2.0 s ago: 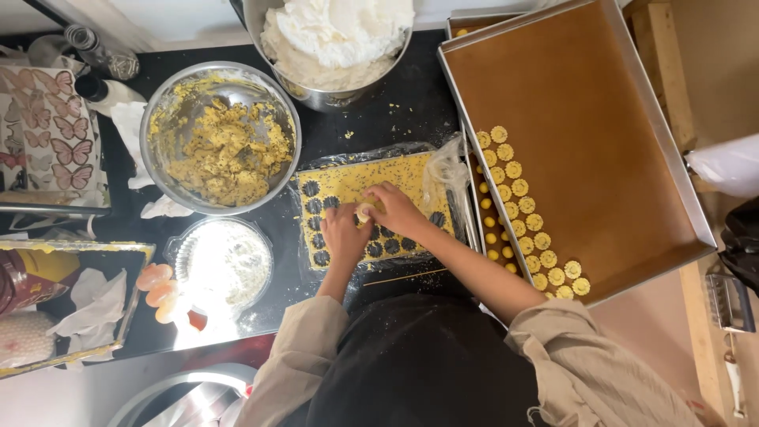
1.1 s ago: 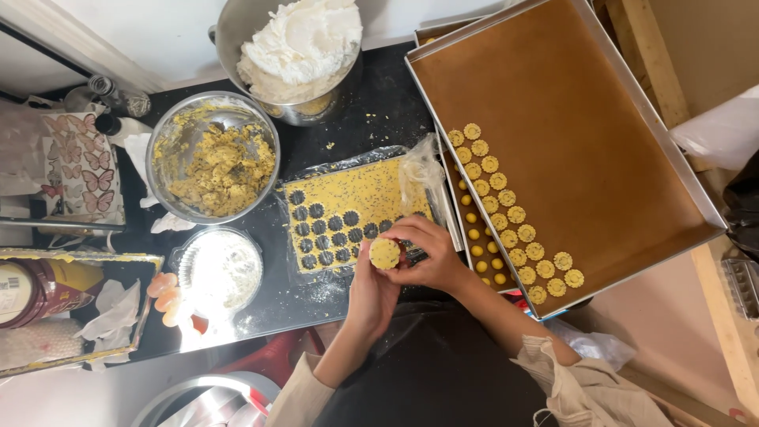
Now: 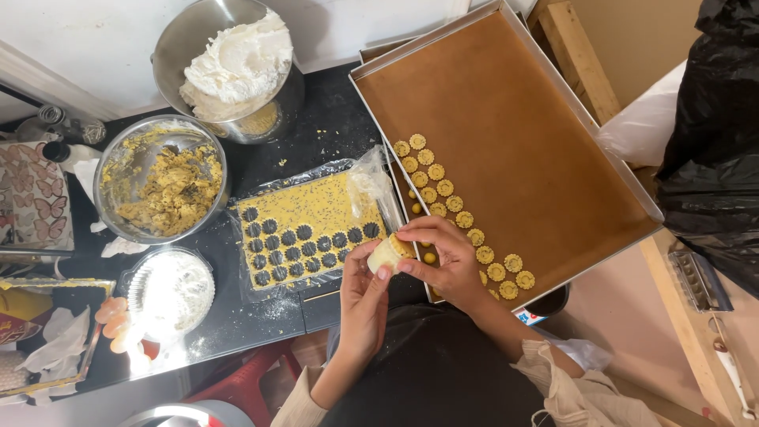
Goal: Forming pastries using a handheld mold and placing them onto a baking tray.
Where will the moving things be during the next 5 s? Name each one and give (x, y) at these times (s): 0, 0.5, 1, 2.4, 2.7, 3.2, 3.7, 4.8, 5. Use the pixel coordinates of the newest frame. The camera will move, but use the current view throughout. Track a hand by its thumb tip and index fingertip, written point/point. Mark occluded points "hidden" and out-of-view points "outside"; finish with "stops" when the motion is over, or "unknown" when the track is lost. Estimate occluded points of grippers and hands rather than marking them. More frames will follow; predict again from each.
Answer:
small cream-colored pastry mold: (384, 257) (385, 259) (389, 265) (369, 265) (340, 274) (355, 272) (353, 274) (266, 320) (219, 328)
round yellow seeded pastry: (402, 246) (398, 242) (399, 243) (427, 221) (485, 225) (496, 241) (495, 243) (489, 244) (489, 244)
left hand: (384, 269)/(377, 244) (393, 274)/(376, 246) (404, 280)/(377, 256) (374, 280)/(368, 272) (350, 286)/(330, 272) (365, 284)/(347, 269) (363, 285)/(344, 268) (264, 324)/(273, 297) (218, 341)/(241, 315)
right hand: (401, 265)/(402, 236) (407, 254)/(404, 233) (408, 248)/(402, 237) (433, 220)/(423, 215) (481, 226)/(483, 214) (492, 242)/(497, 234) (491, 242)/(496, 233) (272, 328)/(245, 310) (227, 341)/(202, 313)

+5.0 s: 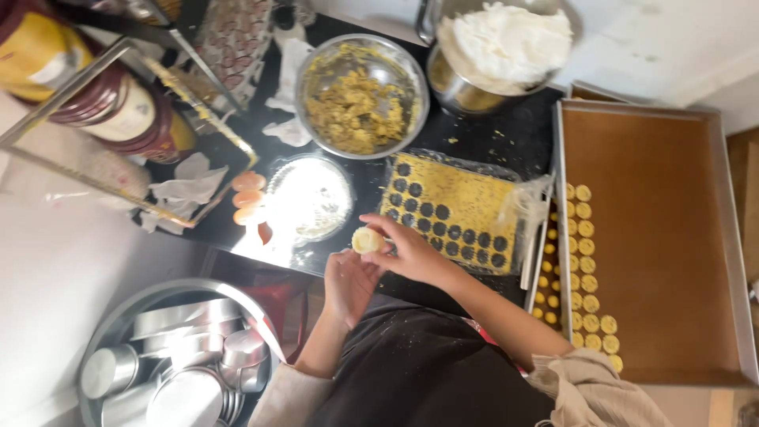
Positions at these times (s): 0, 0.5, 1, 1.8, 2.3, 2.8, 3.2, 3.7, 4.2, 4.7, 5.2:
small cream-colored pastry mold: (368, 242) (340, 209) (320, 185) (315, 184) (322, 175) (401, 195) (477, 211) (476, 209) (473, 209) (471, 211) (469, 216)
left hand: (350, 251)/(377, 240) (302, 247)/(294, 238) (310, 240)/(307, 232) (314, 242)/(308, 234) (304, 248)/(297, 244) (313, 265)/(314, 254) (344, 267)/(348, 260) (345, 269)/(350, 263) (342, 268)/(346, 263) (348, 258)/(353, 252) (373, 256)/(377, 250)
right hand: (366, 258)/(363, 220) (310, 195)/(306, 184) (316, 187)/(316, 180) (312, 190)/(309, 171) (318, 181)/(318, 161) (415, 186)/(394, 179) (467, 218)/(476, 203) (470, 217)/(477, 201) (474, 219)/(469, 199) (478, 217)/(470, 202) (468, 230)/(468, 205)

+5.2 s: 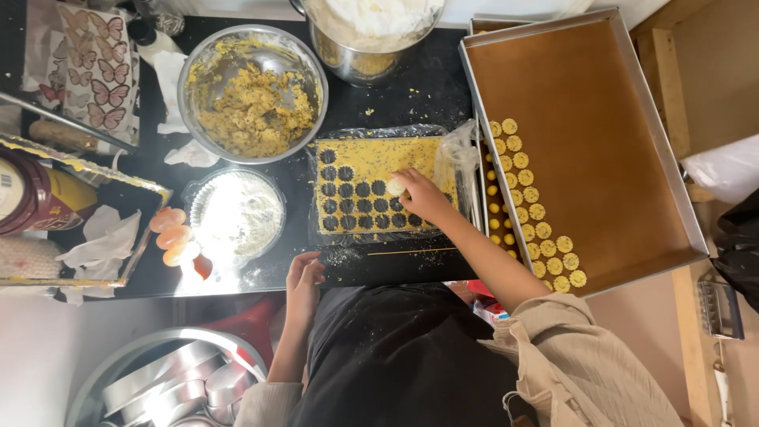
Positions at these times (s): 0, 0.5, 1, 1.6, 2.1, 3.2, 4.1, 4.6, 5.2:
small cream-colored pastry mold: (396, 186) (394, 184) (396, 183) (394, 187) (405, 190) (518, 234) (488, 243) (491, 253) (479, 251)
round yellow seeded pastry: hidden hidden hidden hidden (417, 192) (525, 233) (505, 230) (505, 237) (494, 236)
left hand: (315, 262)/(317, 255) (382, 226)/(374, 211) (401, 191)/(391, 176) (400, 194)/(391, 180) (395, 182)/(408, 190) (489, 221)/(509, 215) (485, 251)/(474, 230) (495, 268)/(472, 241) (469, 265)/(486, 252)
right hand: (400, 199)/(391, 175) (397, 182)/(394, 173) (396, 187)/(397, 178) (396, 188)/(400, 182) (431, 220)/(440, 182) (514, 250)/(529, 219) (511, 245)/(511, 221) (512, 251)/(511, 227) (508, 250)/(500, 230)

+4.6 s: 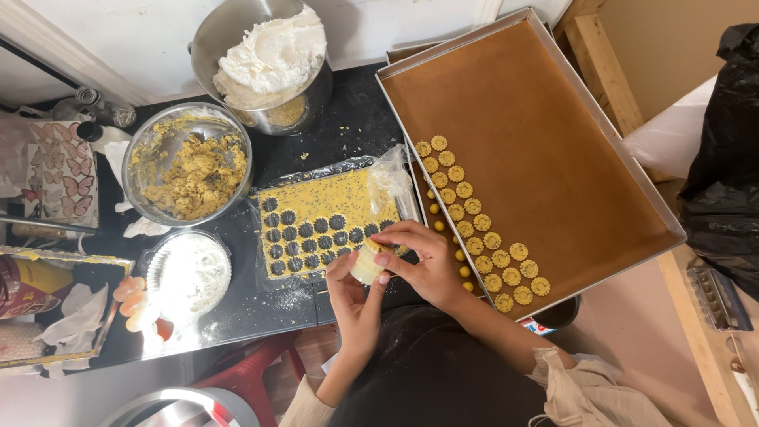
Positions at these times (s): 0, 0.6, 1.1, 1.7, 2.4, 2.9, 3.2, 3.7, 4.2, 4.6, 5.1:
small cream-colored pastry mold: (368, 264) (360, 264) (361, 263) (306, 280) (342, 263) (346, 263) (378, 273) (357, 283) (320, 276) (352, 218) (353, 221)
round yellow seeded pastry: (376, 247) (369, 248) (367, 245) (452, 218) (509, 230) (506, 238) stops
left hand: (385, 278)/(354, 256) (368, 279)/(363, 264) (358, 279)/(373, 269) (324, 289)/(301, 280) (356, 273)/(334, 258) (358, 276)/(334, 257) (356, 274)/(377, 256) (344, 286)/(363, 266) (311, 279)/(332, 267) (283, 285)/(308, 276) (276, 288)/(295, 280)
right hand: (378, 259)/(376, 237) (379, 259)/(373, 241) (378, 245)/(367, 240) (453, 221)/(451, 211) (508, 229)/(510, 221) (509, 225)/(512, 217) (428, 277)/(427, 241) (360, 297)/(351, 268) (318, 290)/(318, 265) (350, 229)/(345, 211) (352, 235)/(348, 217)

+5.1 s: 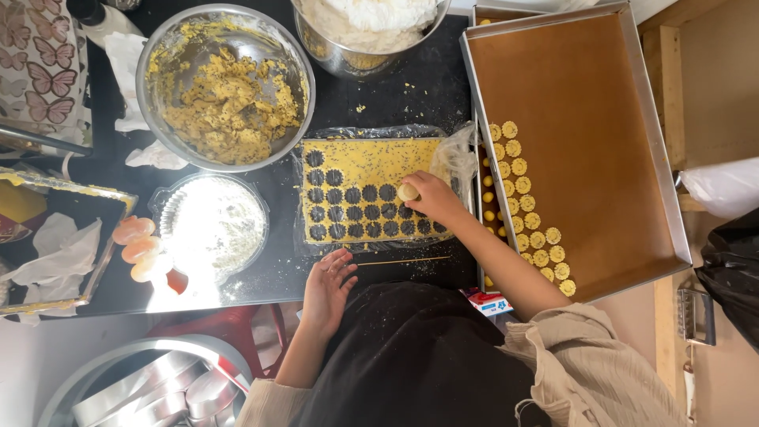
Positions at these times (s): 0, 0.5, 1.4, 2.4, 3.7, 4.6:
small cream-colored pastry mold: (408, 191) (405, 191) (398, 198) (401, 197) (459, 272) (537, 280)
round yellow seeded pastry: hidden hidden hidden hidden (459, 269) (543, 273)
left hand: (329, 259)/(343, 250) (327, 258)/(342, 250) (382, 220)/(379, 202) (405, 202)/(398, 186) (434, 251)/(468, 258) (512, 273)/(530, 271)
right hand: (404, 206)/(403, 185) (407, 203)/(400, 184) (402, 208)/(393, 191) (401, 200)/(408, 193) (451, 284)/(471, 250) (533, 305)/(529, 257)

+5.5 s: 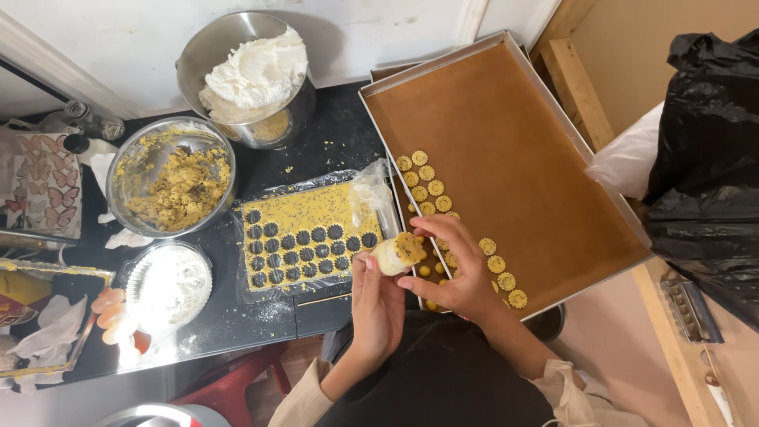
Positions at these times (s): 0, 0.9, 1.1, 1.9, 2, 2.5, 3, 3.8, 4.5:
small cream-colored pastry mold: (393, 256) (369, 257) (363, 256) (361, 263) (361, 263) (362, 267) (356, 274) (355, 262) (357, 256)
round yellow seeded pastry: (409, 248) (382, 237) (375, 236) (372, 242) (372, 241) (368, 248) (368, 255) (367, 241) (374, 239)
left hand: (366, 260)/(382, 251) (376, 275)/(357, 248) (371, 274)/(350, 247) (377, 280)/(352, 264) (377, 281)/(352, 264) (375, 281)/(360, 280) (369, 286)/(370, 288) (344, 276)/(373, 280) (360, 268)/(357, 241)
right hand: (399, 280)/(416, 221) (387, 247)/(384, 228) (372, 259)/(375, 225) (370, 253)/(364, 227) (372, 250)/(364, 228) (370, 254)/(362, 235) (366, 269)/(361, 240) (375, 248)/(363, 232) (370, 258)/(370, 221)

